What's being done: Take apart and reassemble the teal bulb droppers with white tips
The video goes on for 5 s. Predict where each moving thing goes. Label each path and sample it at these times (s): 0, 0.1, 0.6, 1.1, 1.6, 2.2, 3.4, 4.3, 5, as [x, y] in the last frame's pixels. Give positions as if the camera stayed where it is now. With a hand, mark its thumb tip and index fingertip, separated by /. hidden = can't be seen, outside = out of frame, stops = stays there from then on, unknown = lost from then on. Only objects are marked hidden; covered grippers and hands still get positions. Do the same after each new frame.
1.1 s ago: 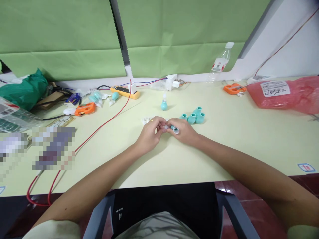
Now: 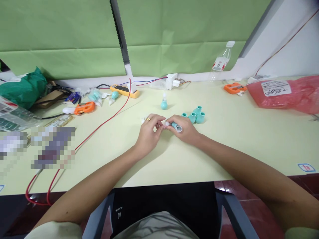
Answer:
teal rubber bulb: [175, 126] [176, 126] [175, 128] [172, 140] [172, 140] [172, 140] [174, 127] [173, 129] [172, 130]
white dropper tip: [166, 124] [167, 124] [166, 127] [163, 139] [164, 139] [164, 138] [164, 127] [133, 119] [139, 121]
clear plastic dropper neck: [179, 129] [179, 128] [179, 129] [173, 141] [173, 142] [172, 141] [176, 126] [177, 129] [177, 130]
left hand: [164, 126]/[167, 122] [164, 125]/[168, 124] [160, 118]/[163, 117] [166, 111]/[169, 114] [169, 118]/[172, 120] [171, 117]/[171, 120] [162, 119]/[165, 119] [135, 120]/[134, 120] [139, 123]/[140, 123]
right hand: [166, 126]/[168, 127] [166, 127]/[167, 126] [165, 132]/[167, 131] [163, 143]/[166, 142] [164, 143]/[166, 141] [164, 143]/[166, 141] [162, 131]/[163, 129] stops

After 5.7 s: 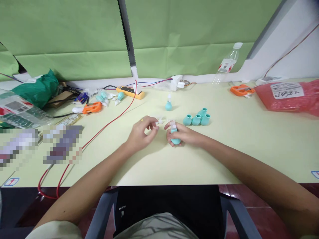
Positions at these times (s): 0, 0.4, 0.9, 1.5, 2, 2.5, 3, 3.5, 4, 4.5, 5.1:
teal rubber bulb: [175, 137] [169, 138] [169, 138] [169, 139] [169, 139] [168, 139] [168, 140] [168, 139] [168, 139] [172, 131] [191, 110]
clear plastic dropper neck: [173, 125] [167, 128] [167, 129] [167, 129] [167, 129] [167, 129] [165, 130] [166, 129] [165, 130] [163, 126] [185, 103]
left hand: [156, 128]/[157, 123] [164, 131]/[164, 129] [165, 131]/[165, 132] [165, 132]/[165, 131] [163, 131]/[164, 132] [161, 132]/[162, 134] [158, 133]/[160, 135] [159, 132]/[160, 132] [160, 133]/[160, 135] [159, 130]/[158, 132] [164, 132]/[165, 134]
right hand: [168, 137]/[166, 130] [163, 144]/[163, 138] [164, 149]/[164, 139] [164, 146]/[162, 138] [164, 147]/[163, 139] [162, 148]/[162, 138] [163, 150]/[163, 141] [163, 148]/[163, 139] [163, 148]/[163, 139] [166, 137]/[168, 135] [184, 114]/[183, 113]

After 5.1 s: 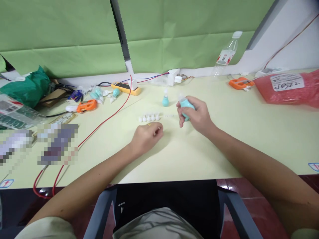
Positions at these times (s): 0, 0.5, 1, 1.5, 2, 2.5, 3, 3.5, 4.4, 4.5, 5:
teal rubber bulb: [187, 105] [195, 99] [194, 100] [192, 102] [191, 102] [190, 103] [175, 122] [172, 128] [170, 132] stops
clear plastic dropper neck: [181, 98] [192, 89] [191, 90] [187, 93] [186, 94] [185, 95] [167, 117] [163, 122] [137, 113] stops
left hand: [160, 129]/[161, 130] [171, 119]/[170, 122] [176, 129]/[174, 126] [174, 126]/[174, 119] [174, 127]/[173, 123] [174, 127]/[173, 124] [168, 113]/[165, 117] [166, 118]/[162, 124] [138, 110]/[136, 115] [136, 110]/[136, 115] [138, 112]/[138, 115]
right hand: [180, 109]/[179, 109] [188, 102]/[188, 101] [187, 103]/[187, 102] [185, 105]/[185, 104] [184, 106]/[184, 104] [183, 107]/[183, 105] [170, 125]/[169, 126] [170, 129]/[166, 134] [168, 139]/[164, 137] stops

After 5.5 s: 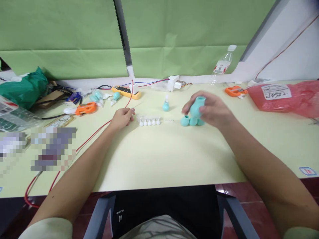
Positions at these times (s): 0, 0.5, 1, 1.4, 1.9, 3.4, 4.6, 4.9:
teal rubber bulb: [197, 108] [194, 105] [191, 111] [189, 114] [190, 113] stops
teal rubber bulb with clear neck: [166, 106] [166, 106] [166, 106] [166, 106] [166, 106] [166, 106] [175, 129] [176, 136]
white dropper tip: [166, 97] [166, 97] [166, 97] [166, 97] [166, 97] [166, 97] [165, 112] [163, 124]
left hand: [134, 110]/[135, 116] [135, 110]/[136, 117] [135, 111]/[136, 117] [135, 111]/[136, 117] [135, 110]/[136, 117] [141, 100]/[143, 104] [171, 111]/[167, 112] [165, 118]/[163, 123]
right hand: [197, 112]/[191, 106] [196, 106]/[192, 103] [195, 112]/[188, 109] [194, 110]/[189, 110] [193, 108]/[191, 110] [195, 108]/[193, 111] [174, 122]/[168, 124] [171, 134]/[167, 135]

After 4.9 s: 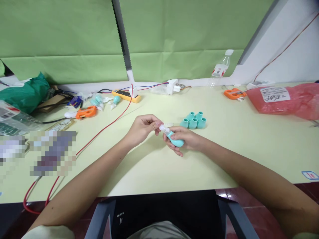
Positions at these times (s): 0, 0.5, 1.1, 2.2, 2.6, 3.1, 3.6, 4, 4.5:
teal rubber bulb with clear neck: [175, 139] [177, 136] [178, 133] [178, 134] [179, 133] [181, 130] [172, 149] stops
white dropper tip: [162, 127] [159, 122] [166, 130] [167, 130] [167, 129] [169, 127] [162, 145] stops
left hand: [164, 122]/[162, 127] [161, 120]/[159, 121] [165, 123]/[165, 134] [166, 132]/[166, 124] [167, 131]/[166, 126] [166, 130]/[168, 129] [157, 110]/[157, 109] [172, 117]/[175, 119] [172, 121]/[177, 124]
right hand: [170, 138]/[166, 139] [171, 137]/[174, 133] [165, 137]/[162, 129] [168, 134]/[167, 134] [169, 133]/[169, 132] [168, 131]/[169, 129] [163, 147]/[164, 146] [162, 151]/[164, 150] [163, 151]/[164, 150]

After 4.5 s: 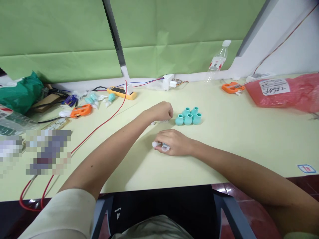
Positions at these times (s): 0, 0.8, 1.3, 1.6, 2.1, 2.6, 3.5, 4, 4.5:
teal rubber bulb with clear neck: [165, 147] [167, 142] [166, 142] [170, 132] [169, 130] [167, 141] [171, 132] [170, 132] [162, 136]
white dropper tip: [155, 144] [156, 141] [156, 141] [158, 132] [159, 124] [148, 110] [130, 124] stops
left hand: [167, 117]/[172, 120] [167, 117]/[170, 120] [167, 118]/[170, 120] [167, 107]/[170, 110] [156, 129]/[164, 124] [149, 114]/[153, 108] [129, 127]/[131, 127] [130, 127]/[132, 126] [127, 123]/[125, 123]
right hand: [157, 148]/[158, 147] [157, 144]/[160, 144] [157, 144]/[159, 144] [158, 135]/[159, 135] [160, 128]/[157, 125] [157, 144]/[156, 146] [161, 134]/[160, 136] [161, 134]/[160, 137] [159, 138]/[156, 127]

